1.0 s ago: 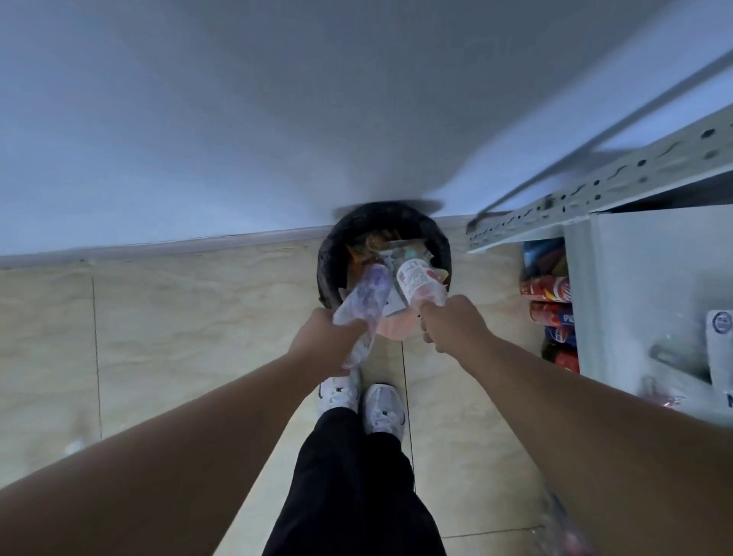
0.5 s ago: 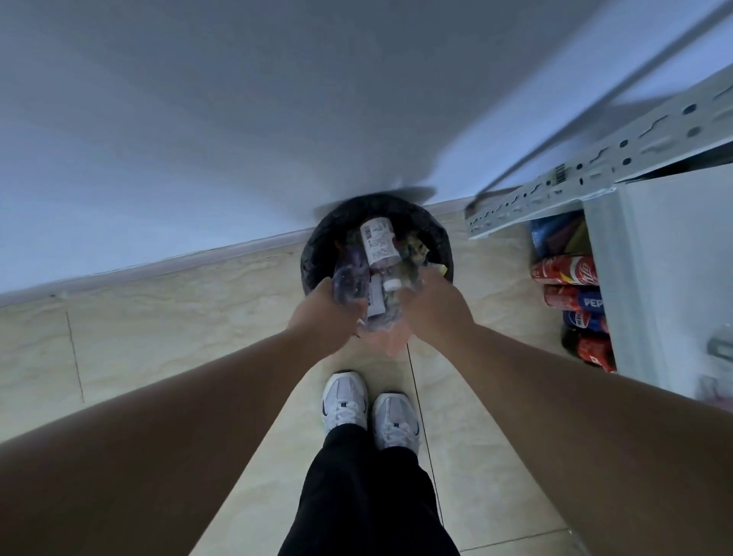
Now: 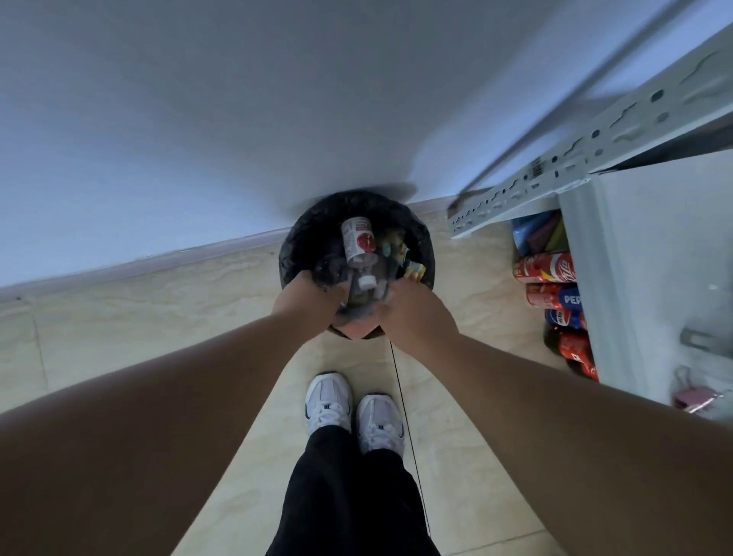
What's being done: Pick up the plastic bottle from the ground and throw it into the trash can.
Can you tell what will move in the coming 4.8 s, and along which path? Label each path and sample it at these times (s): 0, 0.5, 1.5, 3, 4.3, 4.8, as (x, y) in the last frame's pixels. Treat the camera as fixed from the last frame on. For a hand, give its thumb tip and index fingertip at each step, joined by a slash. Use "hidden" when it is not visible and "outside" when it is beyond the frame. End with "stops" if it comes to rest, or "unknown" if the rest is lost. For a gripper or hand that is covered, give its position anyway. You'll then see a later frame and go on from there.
clear purple-tinted plastic bottle: (334, 273) (333, 296) stops
left hand: (342, 286)/(325, 289) (193, 404)/(147, 352) outside outside outside unknown
right hand: (379, 302)/(386, 310) (276, 378)/(311, 298) outside (37, 548)/(31, 539) outside unknown

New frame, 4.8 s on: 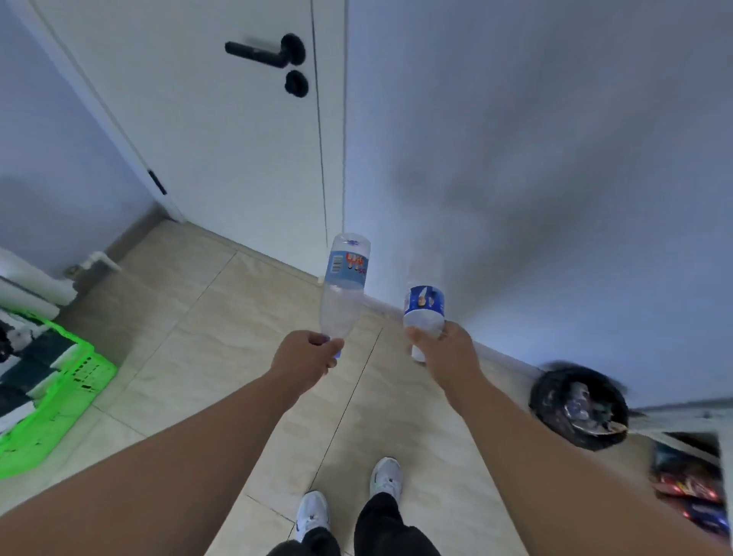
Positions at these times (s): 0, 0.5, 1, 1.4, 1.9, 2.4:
plastic bottle with light blue label: (344, 289) (554, 375) (708, 463) (697, 419) (645, 392) (605, 392)
plastic bottle with dark blue label: (425, 300) (685, 468) outside outside (693, 439) (629, 423)
left hand: (342, 342)/(337, 351) (522, 417)/(505, 424) (654, 492)/(644, 501) (654, 435)/(643, 435) (624, 397)/(606, 387) (593, 399)/(584, 398)
right hand: (408, 329)/(417, 329) (624, 497)/(624, 500) outside outside (678, 459)/(677, 462) (620, 431)/(614, 441)

